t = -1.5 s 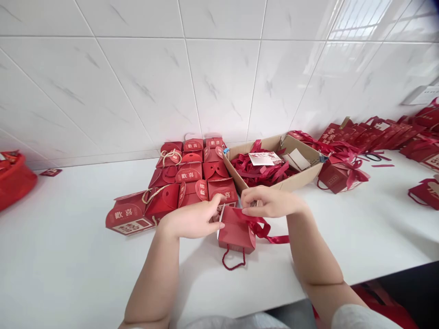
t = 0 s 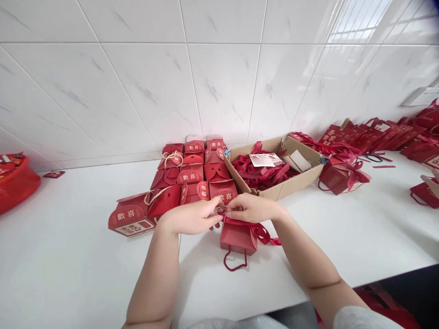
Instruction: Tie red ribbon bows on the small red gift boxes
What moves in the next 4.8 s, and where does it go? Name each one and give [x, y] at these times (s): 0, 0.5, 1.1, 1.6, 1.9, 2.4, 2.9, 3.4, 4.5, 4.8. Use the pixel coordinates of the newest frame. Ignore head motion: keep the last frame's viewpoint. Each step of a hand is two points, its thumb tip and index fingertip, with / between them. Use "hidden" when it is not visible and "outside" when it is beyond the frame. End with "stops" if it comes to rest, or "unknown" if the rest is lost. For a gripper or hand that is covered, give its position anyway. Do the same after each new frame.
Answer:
red satin ribbon: [254, 228] [246, 218] [245, 212] [233, 215] [226, 216] [230, 224] [254, 229] [252, 226] [253, 229] [250, 199]
left hand: [225, 219]/[218, 217] [221, 200]/[218, 205] [188, 177]/[193, 178] [167, 177]/[175, 177] [157, 175]/[163, 175] [184, 182]/[179, 171] [217, 171]/[218, 166] [222, 163]/[214, 156] [232, 167]/[226, 161] [246, 171]/[240, 151]
right hand: [229, 215]/[242, 220] [263, 216]/[257, 216] [268, 245]/[258, 249] [273, 225]/[271, 227] [294, 214]/[285, 213] [309, 193]/[308, 193] [283, 175]/[285, 174] [277, 166]/[278, 162] [272, 164]/[270, 164] [249, 174]/[243, 177]

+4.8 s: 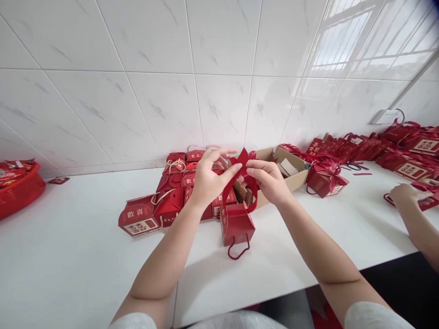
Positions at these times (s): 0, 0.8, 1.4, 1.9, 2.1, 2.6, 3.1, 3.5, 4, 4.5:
red satin ribbon: [245, 187] [237, 191] [237, 191] [239, 185] [239, 190] [236, 205] [236, 211] [235, 216] stops
left hand: [242, 166]/[238, 152] [231, 180]/[231, 188] [233, 192]/[237, 190] [216, 181]/[213, 171] [204, 187]/[199, 173] [183, 210]/[174, 199] [185, 223]/[177, 213] [178, 234]/[175, 229] [178, 238]/[177, 230] [229, 216]/[226, 212]
right hand: [244, 167]/[239, 172] [245, 189]/[241, 195] [244, 186]/[242, 196] [261, 176]/[255, 179] [269, 181]/[264, 188] [278, 199]/[277, 209] [279, 208]/[279, 218] [283, 219]/[292, 229] [287, 219]/[295, 230] [250, 212]/[254, 225]

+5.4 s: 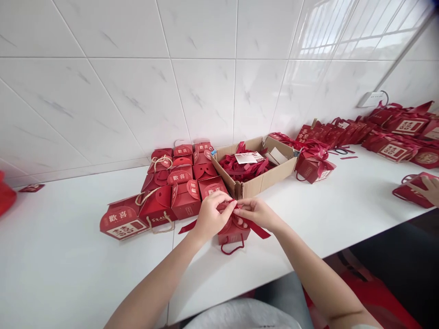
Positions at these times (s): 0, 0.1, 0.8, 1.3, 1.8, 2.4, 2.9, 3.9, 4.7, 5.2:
left hand: [234, 200]/[232, 204] [230, 201]/[229, 203] [219, 216]/[216, 222] [233, 192]/[233, 193] [227, 212]/[223, 217] [227, 212]/[229, 209] [229, 211]/[229, 208] [232, 218]/[231, 217] [227, 216]/[230, 216] [227, 216]/[229, 218]
right hand: [235, 211]/[233, 211] [233, 210]/[234, 217] [235, 210]/[231, 212] [232, 212]/[241, 223] [233, 212]/[235, 203] [234, 214]/[230, 214] [236, 213]/[231, 211] [235, 214]/[233, 222] [241, 209]/[237, 202] [232, 207]/[231, 208]

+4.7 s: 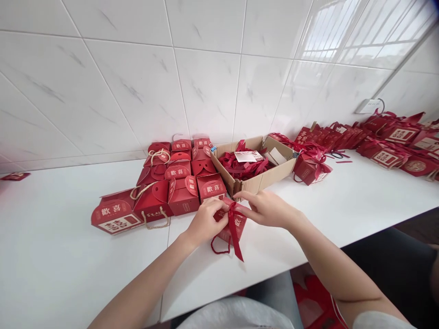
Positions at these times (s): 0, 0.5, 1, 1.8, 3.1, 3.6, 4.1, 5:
red satin ribbon: [232, 210] [231, 213] [229, 222] [233, 217] [231, 213] [231, 217] stops
left hand: [226, 213]/[228, 214] [226, 214]/[227, 216] [229, 216]/[230, 213] [232, 210]/[228, 216] [228, 206]/[219, 210] [232, 217]/[220, 210] [230, 219]/[224, 211] [235, 215]/[223, 211]
right hand: [241, 207]/[236, 200] [231, 205]/[229, 205] [232, 217]/[236, 213] [233, 218]/[234, 217] [238, 214]/[236, 216] [235, 213]/[232, 216] [237, 211]/[234, 210] [236, 213]/[232, 216]

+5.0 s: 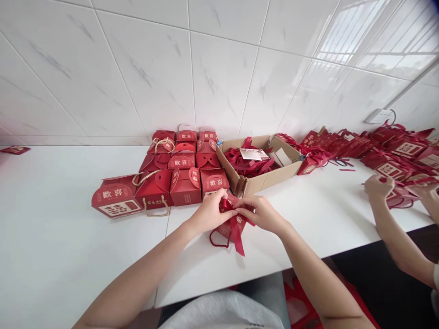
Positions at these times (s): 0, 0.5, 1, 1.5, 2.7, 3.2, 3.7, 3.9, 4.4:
left hand: [237, 211]/[226, 205] [232, 214]/[226, 205] [231, 218]/[224, 207] [232, 221]/[222, 208] [236, 208]/[221, 209] [239, 212]/[235, 211] [240, 216]/[226, 215] [240, 213]/[228, 213] [236, 200]/[223, 208]
right hand: [238, 209]/[234, 212] [238, 207]/[239, 213] [240, 213]/[233, 215] [241, 216]/[227, 219] [243, 209]/[247, 213] [239, 204]/[249, 209] [242, 205]/[252, 211] [245, 205]/[254, 209] [248, 205]/[255, 214]

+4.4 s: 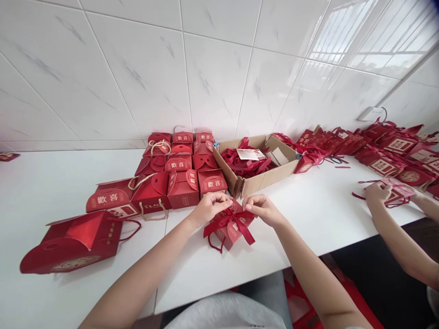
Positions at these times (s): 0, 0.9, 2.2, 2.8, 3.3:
left hand: [234, 202]/[221, 210] [233, 209]/[222, 211] [239, 214]/[235, 216] [238, 218]/[235, 220] [239, 212]/[238, 207]
right hand: [246, 206]/[253, 214] [231, 218]/[232, 221] [242, 198]/[240, 206] [242, 197]/[242, 205] [251, 195]/[247, 201]

